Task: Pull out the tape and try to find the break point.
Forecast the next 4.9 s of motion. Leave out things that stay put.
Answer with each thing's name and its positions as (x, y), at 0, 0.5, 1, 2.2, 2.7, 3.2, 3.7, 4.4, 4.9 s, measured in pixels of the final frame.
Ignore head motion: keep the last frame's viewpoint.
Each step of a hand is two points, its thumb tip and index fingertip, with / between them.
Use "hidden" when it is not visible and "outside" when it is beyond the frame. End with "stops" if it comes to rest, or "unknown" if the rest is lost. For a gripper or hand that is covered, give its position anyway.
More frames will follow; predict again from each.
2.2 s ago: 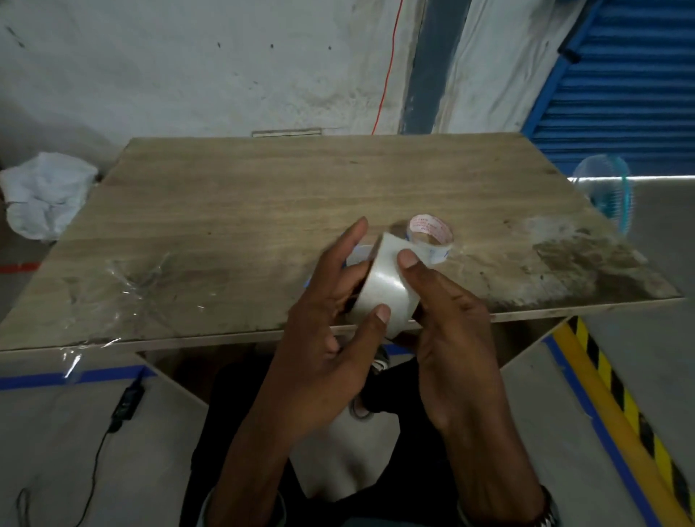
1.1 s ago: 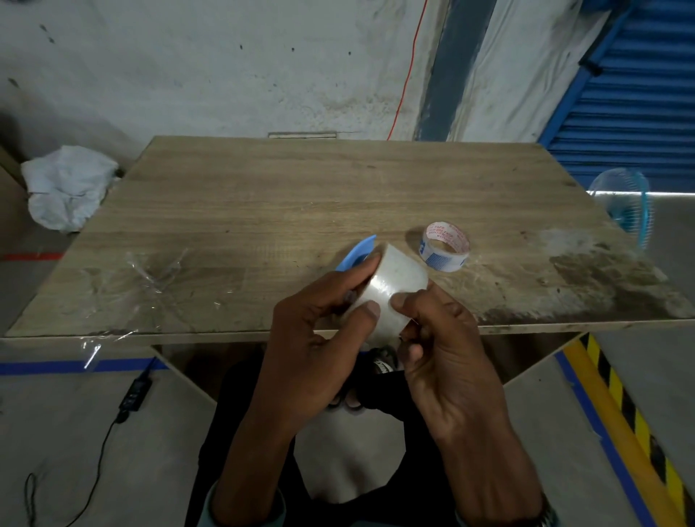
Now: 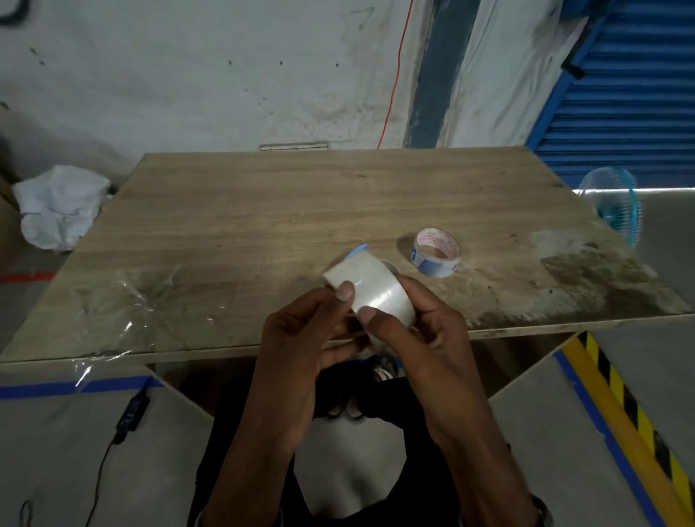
clear packing tape roll: (370, 290) (363, 287) (353, 278) (338, 286) (335, 287) (333, 289) (336, 287) (350, 306) (358, 309)
left hand: (346, 288)/(367, 292) (323, 272)/(339, 267) (297, 270)/(337, 261) (313, 282)/(340, 269) (314, 281)/(345, 276) (308, 283)/(335, 275) (300, 287)/(325, 277) (343, 315)/(341, 278) (323, 313)/(341, 279)
right hand: (361, 311)/(363, 279) (351, 330)/(376, 272) (362, 325)/(400, 256) (377, 319)/(384, 290) (372, 321)/(384, 293) (363, 323)/(371, 302) (340, 323)/(374, 280) (383, 317)/(376, 292) (397, 308)/(382, 291)

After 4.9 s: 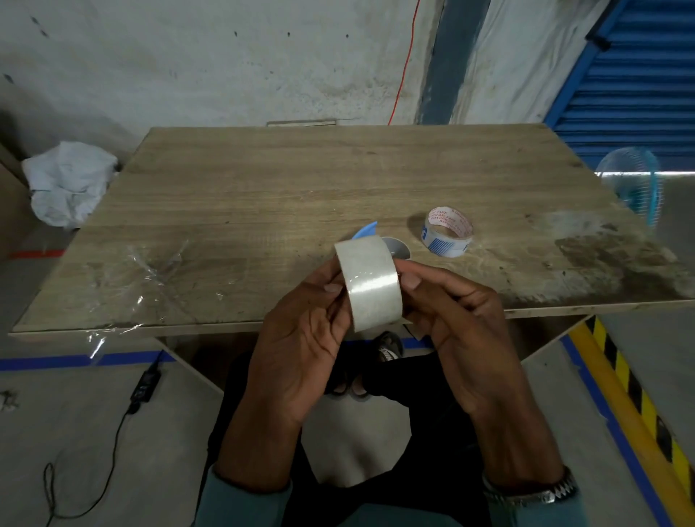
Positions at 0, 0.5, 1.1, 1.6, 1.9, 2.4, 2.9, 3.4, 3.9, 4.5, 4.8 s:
clear packing tape roll: (369, 284) (365, 278) (366, 287) (376, 278) (380, 280) (390, 285) (395, 318) (377, 298) (372, 291) stops
left hand: (333, 287)/(352, 255) (357, 291)/(358, 272) (373, 308)/(356, 288) (367, 301)/(365, 293) (392, 319)/(400, 302) (369, 289)/(367, 282) (388, 333)/(373, 321) (384, 303)/(399, 286) (376, 302)/(387, 296) (371, 302)/(387, 297) (362, 293)/(377, 291)
right hand: (409, 283)/(394, 265) (379, 294)/(393, 247) (394, 312)/(396, 249) (387, 300)/(398, 250) (388, 277)/(394, 254) (410, 299)/(398, 258) (409, 316)/(430, 246) (401, 293)/(416, 255) (401, 303)/(400, 253) (403, 312)/(404, 254) (397, 310)/(399, 252)

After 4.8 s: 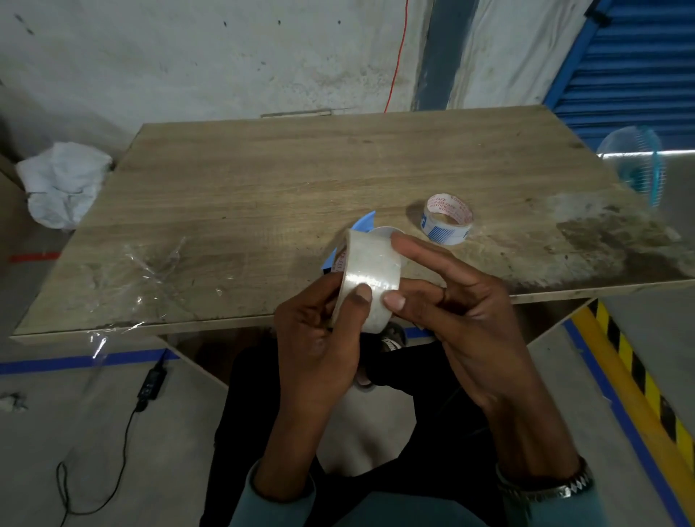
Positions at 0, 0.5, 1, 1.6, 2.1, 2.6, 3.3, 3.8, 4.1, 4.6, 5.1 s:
clear packing tape roll: (368, 280) (363, 279) (361, 281) (354, 281) (351, 283) (356, 288) (351, 286) (346, 291) (338, 292) (333, 287) (352, 290)
left hand: (360, 284)/(375, 281) (358, 286)/(381, 287) (355, 286)/(383, 287) (358, 291)/(376, 274) (358, 287)/(375, 273) (366, 292)/(382, 273) (361, 295)/(376, 272) (365, 305)/(378, 286) (369, 315)/(378, 293) stops
right hand: (396, 300)/(397, 241) (395, 299)/(400, 242) (378, 299)/(387, 261) (387, 279)/(380, 257) (387, 282)/(380, 256) (389, 283)/(385, 259) (392, 280)/(381, 282) (381, 297)/(375, 278) (385, 305)/(382, 301) (382, 296)/(376, 297) (400, 292)/(400, 288)

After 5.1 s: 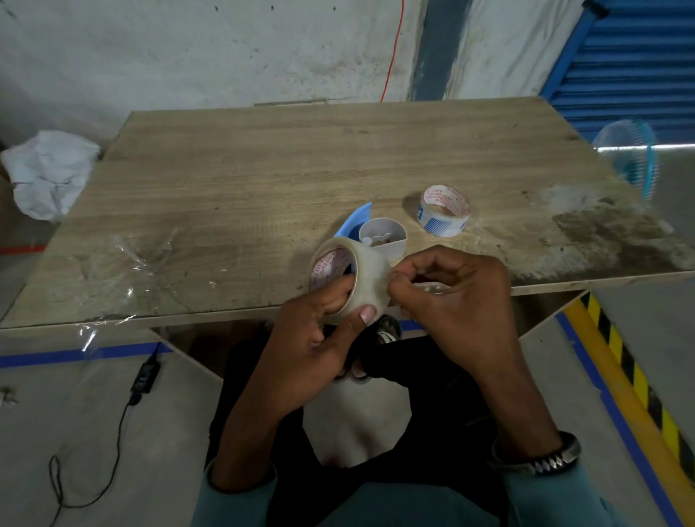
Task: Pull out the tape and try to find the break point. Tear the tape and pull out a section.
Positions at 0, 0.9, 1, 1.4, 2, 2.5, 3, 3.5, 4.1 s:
clear packing tape roll: (349, 281) (361, 283) (361, 284) (361, 308) (355, 313) (357, 319) (365, 321) (377, 319) (376, 311)
strip of clear tape: hidden hidden hidden (394, 269) (395, 267) (410, 270) (431, 262) (448, 258) (453, 253)
left hand: (366, 308)/(378, 283) (362, 306)/(370, 271) (355, 308)/(367, 276) (366, 305)/(373, 288) (360, 299)/(376, 304) (373, 293)/(377, 314) (370, 307)/(375, 302) (353, 322)/(363, 312) (356, 299)/(355, 309)
right hand: (397, 283)/(397, 280) (408, 254)/(401, 252) (408, 255)/(401, 254) (407, 258)/(403, 265) (411, 249)/(409, 257) (436, 237)/(430, 244) (471, 225)/(460, 228) (498, 219)/(488, 222) (523, 222)/(519, 219)

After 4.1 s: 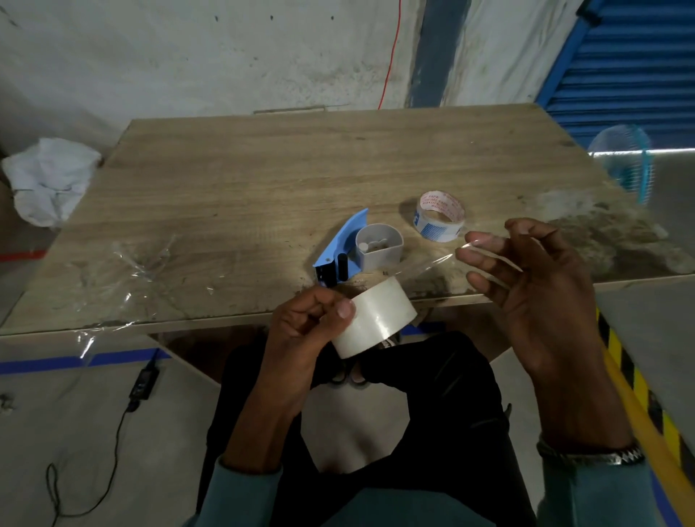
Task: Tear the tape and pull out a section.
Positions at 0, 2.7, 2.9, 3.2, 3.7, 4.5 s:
clear packing tape roll: (371, 317) hidden (305, 309) (326, 320) (389, 261) (470, 248)
strip of clear tape: (447, 259) hidden hidden hidden (374, 300) (355, 280)
right hand: (516, 228)/(511, 225) (490, 276)/(494, 263) (397, 260)/(371, 253) (343, 304)/(337, 316) (403, 242)/(387, 245) (501, 232)/(490, 235)

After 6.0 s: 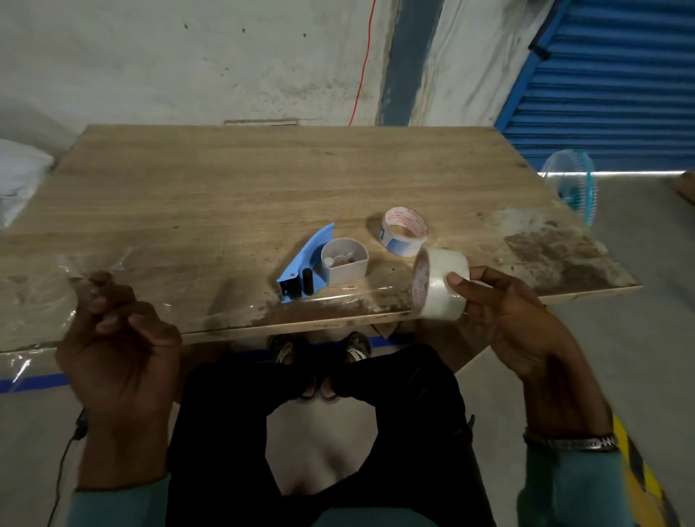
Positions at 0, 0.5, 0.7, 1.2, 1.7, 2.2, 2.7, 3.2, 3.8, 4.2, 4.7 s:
clear packing tape roll: (440, 284) (444, 265) (448, 256) (394, 251) (420, 254) (448, 305) (413, 311) (374, 314) (346, 330) (371, 319) (384, 264)
strip of clear tape: (209, 305) (143, 301) (174, 312) (360, 304) (307, 294) (235, 286) (208, 300) (196, 309) (194, 295) (190, 293) (74, 290)
right hand: (449, 279)/(447, 278) (457, 250)/(450, 254) (463, 240)/(455, 242) (412, 236)/(406, 241) (460, 233)/(440, 229) (460, 261)/(459, 263) (424, 269)/(421, 271) (378, 272)/(374, 274) (346, 284)/(345, 292) (375, 272)/(370, 272) (410, 215)/(396, 202)

